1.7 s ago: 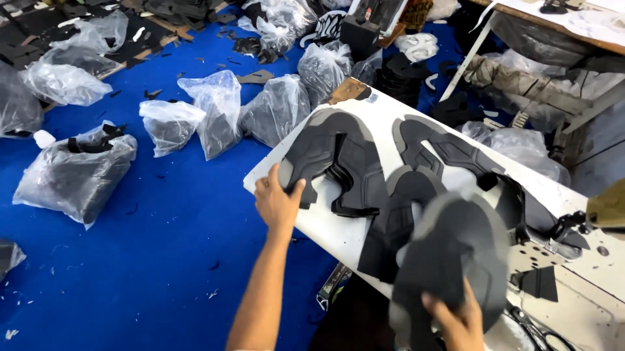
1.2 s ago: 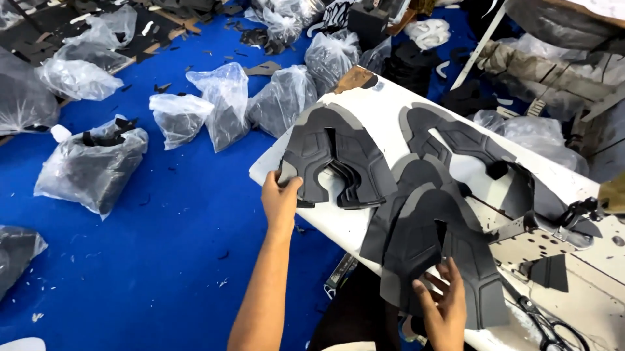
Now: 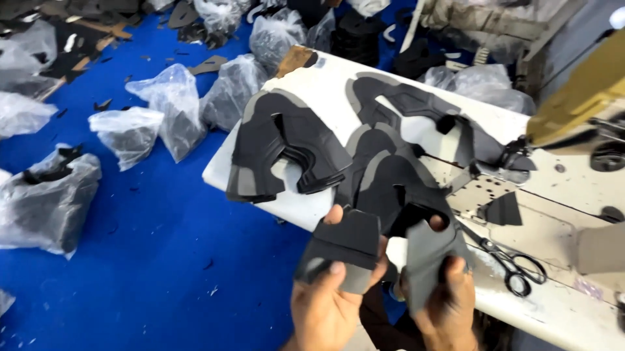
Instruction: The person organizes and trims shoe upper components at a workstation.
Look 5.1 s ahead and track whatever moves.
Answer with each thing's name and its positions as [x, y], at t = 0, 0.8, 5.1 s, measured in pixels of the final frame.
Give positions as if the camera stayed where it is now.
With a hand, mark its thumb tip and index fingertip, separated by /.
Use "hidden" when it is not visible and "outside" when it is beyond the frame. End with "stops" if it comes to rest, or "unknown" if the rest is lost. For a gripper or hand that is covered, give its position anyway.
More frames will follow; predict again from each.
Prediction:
black and grey shoe upper: [381, 258] [402, 255] [411, 238]
left hand: [339, 264]/[335, 214] [360, 269]/[339, 222] [300, 300]/[295, 270]
right hand: [455, 264]/[433, 226] [456, 263]/[463, 229] [424, 287]/[454, 224]

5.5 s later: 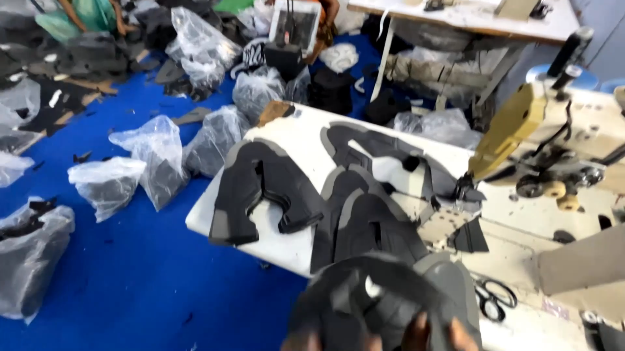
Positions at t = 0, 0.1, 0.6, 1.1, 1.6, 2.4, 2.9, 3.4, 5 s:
black and grey shoe upper: [381, 302] [387, 296] [401, 283] [401, 284] [404, 287] [406, 319] [453, 340] [467, 328] [399, 317]
right hand: [465, 312]/[426, 273] [468, 309]/[431, 276] [445, 293]/[439, 256] [442, 294]/[439, 263] [447, 296]/[443, 267] [481, 322]/[459, 292] outside outside [348, 282]/[346, 250]

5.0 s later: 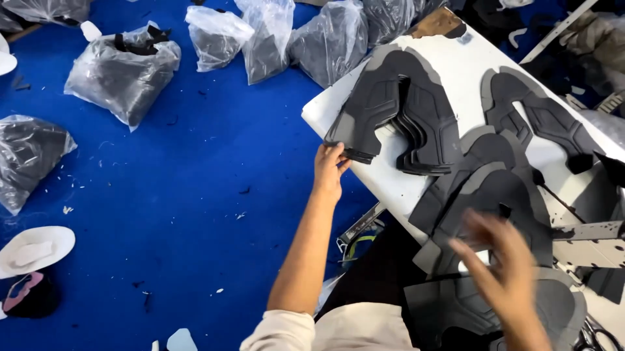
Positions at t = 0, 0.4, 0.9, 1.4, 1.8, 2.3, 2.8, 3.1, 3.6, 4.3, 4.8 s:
stack of black and grey shoe uppers: [395, 109] [385, 109] [384, 107] [384, 104] [383, 105] [384, 107] [383, 107] [384, 105] [386, 110] stops
left hand: [342, 145]/[339, 147] [335, 157]/[334, 155] [339, 157]/[338, 163] [342, 154]/[326, 134] [341, 154]/[329, 137] [349, 160]/[326, 134] [343, 157]/[325, 133] [345, 160]/[325, 134] [347, 164]/[329, 137] [345, 168]/[329, 142] [348, 171]/[329, 141]
right hand: [460, 249]/[477, 217] [362, 161]/[361, 132] [367, 154]/[368, 129] [370, 146]/[372, 123] [369, 144]/[369, 127] [372, 143]/[371, 127] [371, 148]/[371, 127] [372, 146]/[372, 127] [364, 167]/[372, 136] [374, 153]/[380, 142] [374, 156]/[378, 142]

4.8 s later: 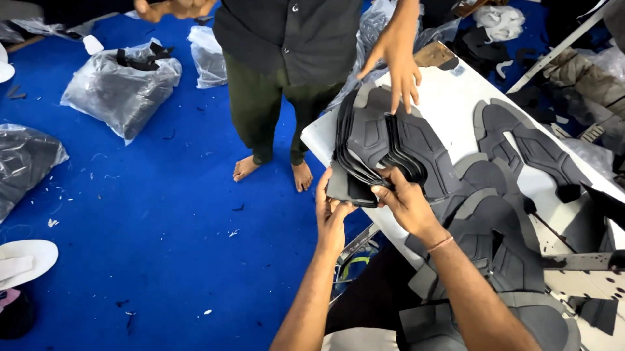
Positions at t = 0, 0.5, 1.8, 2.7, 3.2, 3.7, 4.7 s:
right hand: [374, 188]/[378, 174] [363, 203]/[371, 176] [368, 201]/[376, 177] [366, 210]/[374, 177] [372, 194]/[378, 168] [372, 204]/[378, 174] [418, 191]/[424, 160]

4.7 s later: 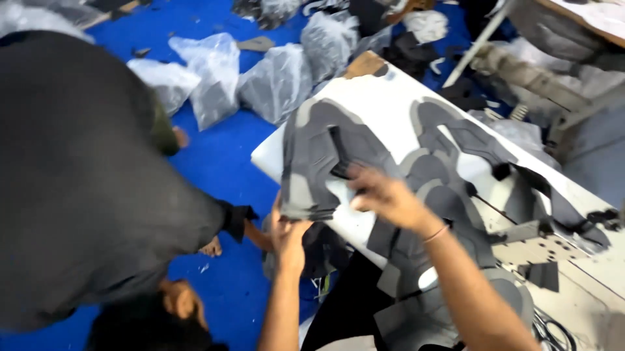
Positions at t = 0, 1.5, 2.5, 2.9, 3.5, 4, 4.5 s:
black and grey shoe upper: [454, 307] [454, 307] [454, 307] [454, 307] [470, 334] [480, 326] [488, 320]
stack of black and grey shoe uppers: [332, 161] [332, 163] [331, 157] [345, 146] [354, 140] stops
left hand: [308, 218]/[285, 191] [351, 274]/[349, 265] [297, 176]/[287, 161] [301, 156]/[287, 144] [382, 280]/[383, 284] [404, 272]/[399, 261] [410, 268]/[405, 254]
right hand: [364, 192]/[363, 162] [480, 158]/[475, 158] [364, 195]/[392, 154] [419, 174]/[405, 171] outside outside outside

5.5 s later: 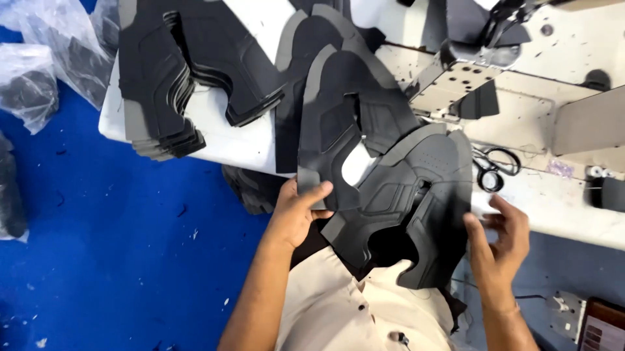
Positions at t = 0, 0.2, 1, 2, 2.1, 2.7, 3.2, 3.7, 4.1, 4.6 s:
black and grey shoe upper: [350, 117] [338, 138] [330, 248] hidden hidden [432, 311] [362, 287] [109, 337] hidden hidden
left hand: [329, 185]/[328, 169] [336, 167]/[343, 146] [327, 207]/[363, 167] [335, 211]/[308, 148] [335, 210]/[307, 148] [341, 205]/[324, 149] [353, 224]/[349, 174] [323, 256]/[318, 233] [240, 278]/[242, 256] outside
right hand: [463, 218]/[488, 197] [414, 179]/[446, 141] [392, 233]/[366, 208] [478, 198]/[496, 137] [478, 195]/[499, 131] [479, 191]/[489, 128] [478, 184]/[451, 155] [364, 245]/[349, 208] [282, 257]/[270, 240] [244, 232]/[237, 219]

